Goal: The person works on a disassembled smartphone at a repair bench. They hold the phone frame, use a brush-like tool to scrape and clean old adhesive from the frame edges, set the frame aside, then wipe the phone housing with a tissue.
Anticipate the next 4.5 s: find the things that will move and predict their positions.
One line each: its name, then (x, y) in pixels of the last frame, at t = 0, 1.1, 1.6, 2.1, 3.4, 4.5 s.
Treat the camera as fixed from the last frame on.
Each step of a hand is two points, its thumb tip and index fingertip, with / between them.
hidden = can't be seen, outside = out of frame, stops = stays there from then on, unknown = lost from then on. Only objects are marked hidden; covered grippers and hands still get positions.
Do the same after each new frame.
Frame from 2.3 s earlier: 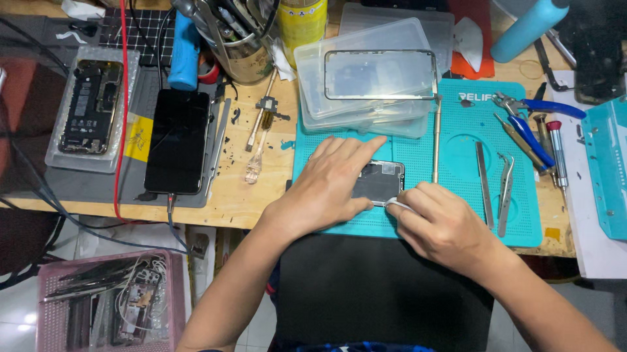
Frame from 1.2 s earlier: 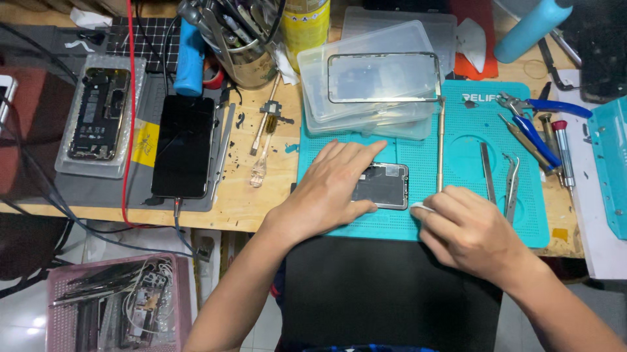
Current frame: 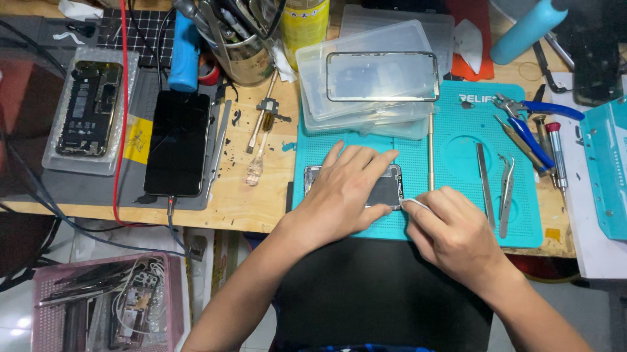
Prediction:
white tissue: (409, 202) (415, 212) (415, 215) (408, 208) (402, 207) (413, 211)

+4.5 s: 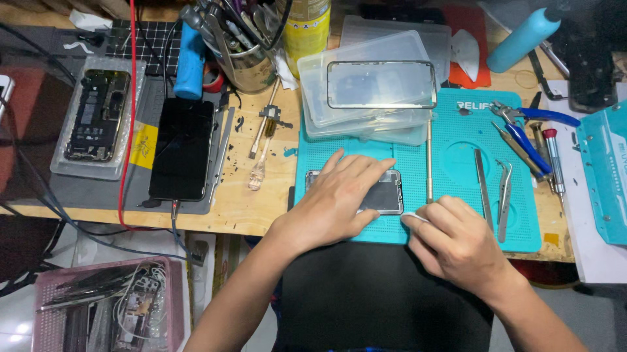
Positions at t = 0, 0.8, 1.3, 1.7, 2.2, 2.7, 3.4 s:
white tissue: (412, 216) (442, 200) (415, 201) (392, 180) (382, 180) (392, 184) (366, 86)
left hand: (373, 215)/(391, 162) (403, 220)/(409, 160) (401, 191)/(401, 187) (376, 158)/(382, 155) (373, 166)/(367, 148) (365, 180)/(362, 161) (320, 149)/(315, 115)
right hand: (411, 233)/(405, 215) (444, 208)/(456, 177) (430, 202)/(426, 175) (406, 204)/(429, 180) (408, 195)/(412, 186) (426, 194)/(428, 191) (359, 54)/(368, 54)

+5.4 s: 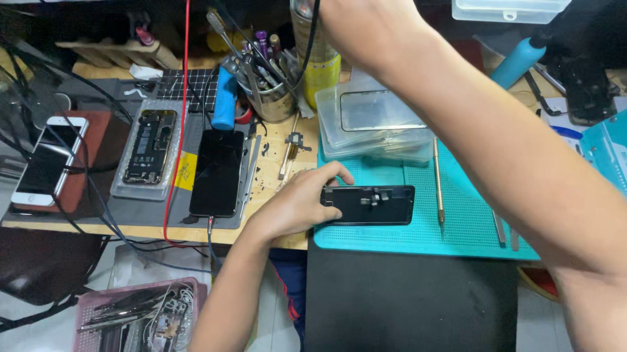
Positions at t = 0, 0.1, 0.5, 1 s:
black phone display assembly: (367, 204) (372, 204) (374, 175) (384, 207)
white tissue: hidden hidden (486, 181) (486, 216)
thin gold-handled scraper tool: (439, 186) (439, 186) (439, 186) (468, 176)
left hand: (338, 216)/(347, 182) (344, 210)/(351, 178) (362, 151)/(361, 129) (417, 201)/(425, 172)

